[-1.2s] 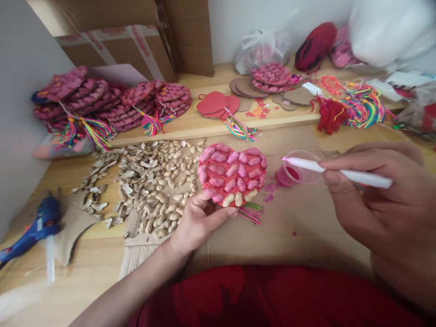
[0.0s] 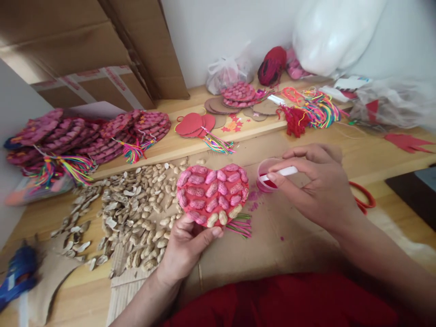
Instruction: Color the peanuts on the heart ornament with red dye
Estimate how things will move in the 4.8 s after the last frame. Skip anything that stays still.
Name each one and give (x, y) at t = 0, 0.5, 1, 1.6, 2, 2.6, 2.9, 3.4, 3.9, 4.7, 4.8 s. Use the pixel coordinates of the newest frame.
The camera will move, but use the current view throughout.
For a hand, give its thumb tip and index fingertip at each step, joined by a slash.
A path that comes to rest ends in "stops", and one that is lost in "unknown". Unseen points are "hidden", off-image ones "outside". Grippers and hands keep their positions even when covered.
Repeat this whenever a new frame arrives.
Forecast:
white marker with pink tip: (279, 174) (302, 166) (293, 189) (292, 189) (292, 189) (291, 194) (294, 190) (304, 193) (306, 199) (296, 203) (294, 205)
left hand: (219, 229)/(215, 222) (220, 228)/(215, 220) (220, 230)/(214, 223) (220, 231)/(215, 224) (224, 233)/(221, 225) (224, 232)/(222, 224) (222, 231)/(218, 223) (212, 229)/(208, 220) (209, 229)/(206, 218) stops
right hand: (273, 173)/(275, 168) (293, 169)/(296, 162) (288, 192)/(285, 185) (286, 193)/(284, 185) (284, 191)/(282, 185) (281, 196)/(282, 192) (284, 191)/(283, 188) (296, 196)/(295, 192) (294, 202)/(293, 192) (289, 208)/(285, 198) (287, 211)/(282, 204)

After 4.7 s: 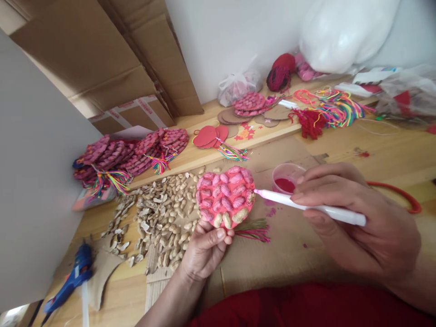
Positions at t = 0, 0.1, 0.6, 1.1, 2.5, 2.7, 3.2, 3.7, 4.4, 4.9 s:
white marker with pink tip: (309, 206) (307, 208) (303, 199) (300, 202) (297, 209) (300, 200) (295, 203) (312, 203) (307, 203) (306, 202)
right hand: (303, 212)/(297, 201) (302, 215)/(294, 208) (301, 209)/(287, 195) (297, 209)/(283, 200) (294, 215)/(282, 206) (297, 209)/(283, 200) (296, 211)/(282, 201) (305, 210)/(299, 193) (301, 210)/(296, 194) (303, 210)/(296, 195)

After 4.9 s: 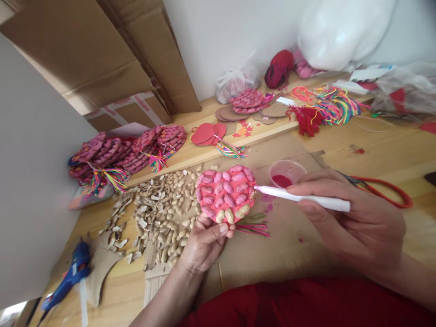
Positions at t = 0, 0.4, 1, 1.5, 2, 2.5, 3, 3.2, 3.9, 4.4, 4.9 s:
white marker with pink tip: (302, 197) (296, 207) (299, 200) (301, 195) (298, 201) (304, 199) (302, 196) (299, 201) (300, 199) (321, 164) (292, 171)
right hand: (299, 205)/(292, 190) (296, 214)/(286, 202) (300, 205)/(290, 193) (301, 202)/(292, 191) (300, 209)/(290, 196) (304, 205)/(295, 194) (303, 204)/(295, 194) (299, 209)/(290, 197) (299, 208)/(291, 198) (316, 165)/(311, 160) (288, 170)/(285, 169)

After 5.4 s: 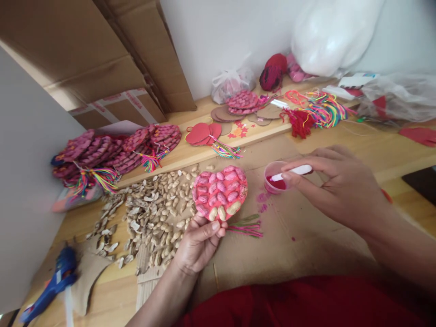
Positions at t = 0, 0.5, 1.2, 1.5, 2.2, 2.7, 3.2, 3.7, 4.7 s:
white marker with pink tip: (292, 173) (297, 193) (289, 193) (288, 198) (287, 195) (290, 198) (290, 195) (290, 197) (292, 193)
right hand: (289, 172)/(286, 169) (294, 200)/(287, 188) (289, 201)/(282, 189) (287, 205)/(278, 193) (286, 203)/(279, 190) (287, 204)/(281, 191) (289, 201)/(282, 190) (289, 203)/(282, 191) (291, 200)/(285, 188)

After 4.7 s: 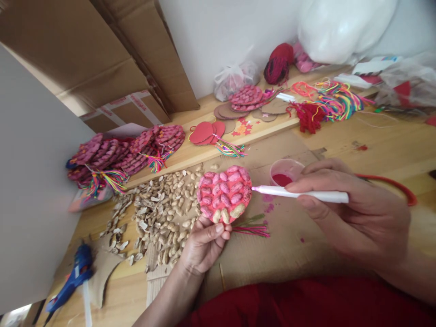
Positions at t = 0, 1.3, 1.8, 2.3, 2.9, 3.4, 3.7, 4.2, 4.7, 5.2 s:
red heart ornament with peanut shells and tassel: (225, 194) (223, 194) (226, 196) (234, 201) (233, 199) (235, 200) (238, 202) stops
white marker with pink tip: (300, 193) (296, 198) (296, 198) (288, 193) (289, 194) (295, 190) (282, 194) (285, 196) (294, 197) (283, 203)
left hand: (225, 228)/(221, 218) (229, 225)/(225, 217) (234, 227)/(229, 219) (238, 234)/(235, 229) (238, 233)/(234, 227) (239, 233)/(235, 227) (243, 236)/(238, 232) (242, 235)/(238, 231) (244, 236)/(239, 233) (245, 236)/(240, 234)
right hand: (299, 201)/(292, 188) (297, 206)/(289, 195) (296, 202)/(289, 191) (290, 200)/(282, 188) (292, 200)/(284, 187) (291, 198)/(283, 185) (284, 203)/(275, 190) (287, 203)/(277, 192) (291, 205)/(283, 197) (285, 208)/(276, 201)

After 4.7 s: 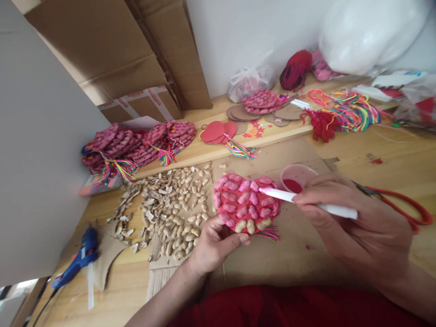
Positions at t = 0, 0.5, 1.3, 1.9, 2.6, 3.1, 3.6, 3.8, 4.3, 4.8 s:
red heart ornament with peanut shells and tassel: (247, 203) (247, 202) (232, 192) stops
white marker with pink tip: (308, 202) (296, 207) (338, 175) (311, 180) (307, 179) (345, 176) (294, 220) (290, 221) (287, 225) (287, 228)
left hand: (251, 236)/(245, 233) (251, 237)/(246, 234) (240, 223)/(233, 212) (239, 222)/(232, 212) (241, 223)/(234, 215) (242, 222)/(234, 211) (243, 225)/(235, 215) stops
right hand: (303, 210)/(297, 201) (296, 213)/(288, 204) (330, 176)/(332, 168) (308, 180)/(308, 177) (303, 177)/(303, 176) (334, 178)/(335, 171) (291, 223)/(286, 214) (286, 224)/(281, 216) (285, 230)/(280, 224) (283, 231)/(278, 226)

